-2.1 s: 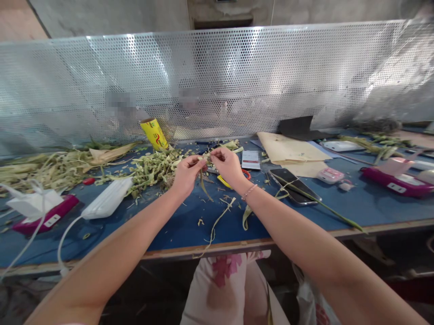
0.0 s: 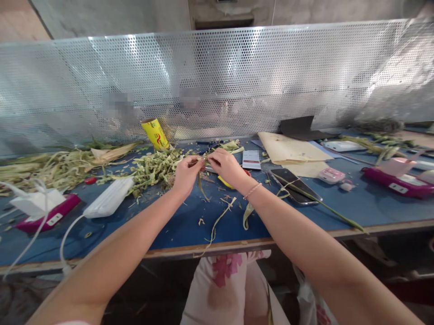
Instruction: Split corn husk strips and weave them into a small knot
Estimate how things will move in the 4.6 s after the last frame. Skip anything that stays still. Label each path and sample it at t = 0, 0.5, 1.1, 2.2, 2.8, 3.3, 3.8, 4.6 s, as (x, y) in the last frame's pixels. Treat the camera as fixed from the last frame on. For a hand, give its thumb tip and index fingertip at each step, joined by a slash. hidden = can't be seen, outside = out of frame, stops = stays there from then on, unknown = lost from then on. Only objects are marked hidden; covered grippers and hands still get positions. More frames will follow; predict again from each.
left hand: (206, 160)/(205, 161) (206, 161)/(204, 161) (207, 161)/(204, 158) (206, 158)/(203, 159) (199, 156)/(196, 160) (197, 155)/(194, 160) (200, 154)/(196, 159) (201, 157)/(198, 162)
right hand: (211, 160)/(209, 166) (209, 158)/(208, 160) (209, 160)/(207, 164) (207, 159)/(207, 163) (203, 165)/(209, 165) (204, 167)/(210, 168) (208, 158)/(208, 163) (208, 156)/(209, 162)

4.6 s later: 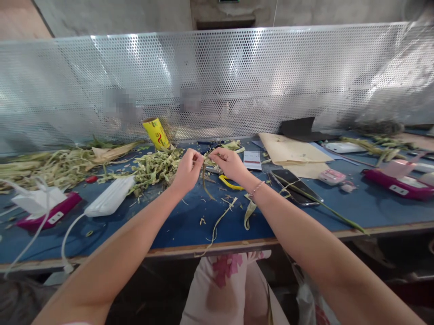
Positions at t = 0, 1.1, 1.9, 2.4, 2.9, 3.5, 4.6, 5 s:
left hand: (202, 157)/(199, 162) (202, 162)/(195, 171) (202, 161)/(195, 168) (207, 162)/(201, 169) (209, 166)/(205, 161) (208, 163)/(204, 158) (205, 158)/(204, 157) (204, 159)/(200, 158)
right hand: (209, 156)/(210, 162) (209, 164)/(209, 166) (212, 163)/(214, 167) (206, 168)/(213, 169) (210, 161)/(214, 163) (208, 163)/(211, 161) (210, 159)/(211, 159) (207, 162)/(208, 161)

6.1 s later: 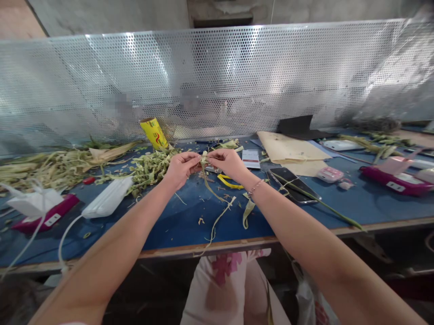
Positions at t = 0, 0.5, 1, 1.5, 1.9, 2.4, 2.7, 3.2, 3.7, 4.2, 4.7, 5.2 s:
knotted corn husk strip: (204, 170) (201, 174) (202, 175) (206, 177) (205, 170) (205, 174) (205, 174) (207, 173) (207, 173) (198, 175) (196, 177) (196, 178)
left hand: (203, 158)/(200, 158) (205, 164)/(201, 161) (202, 167)/(203, 171) (203, 169)/(202, 176) (201, 165)/(201, 172) (199, 166)/(195, 172) (198, 165)/(194, 172) (204, 167)/(204, 164) (206, 166)/(205, 168) (202, 163)/(200, 165) (205, 165)/(204, 166) (206, 169)/(206, 168)
right hand: (207, 160)/(204, 160) (207, 164)/(204, 165) (207, 169)/(206, 170) (210, 168)/(206, 170) (208, 162)/(207, 167) (208, 163)/(209, 168) (211, 162)/(212, 167) (209, 161)/(212, 166) (209, 164)/(210, 167) (210, 163)/(211, 167) (209, 163)/(206, 166) (211, 162)/(208, 163)

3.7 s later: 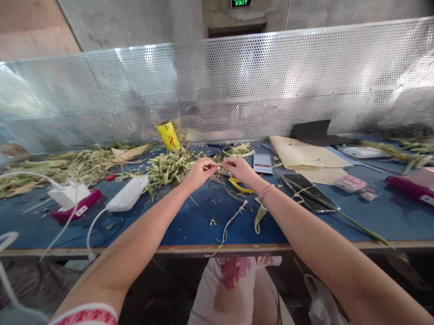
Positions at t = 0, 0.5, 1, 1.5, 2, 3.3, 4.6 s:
knotted corn husk strip: (220, 175) (210, 176) (208, 178) (208, 179) (207, 179) (206, 175) (212, 177)
right hand: (221, 166)/(222, 169) (222, 165)/(223, 169) (222, 165)/(219, 168) (223, 164)/(221, 165) (221, 166)/(219, 167) (224, 165)/(213, 163) (223, 165)/(223, 166)

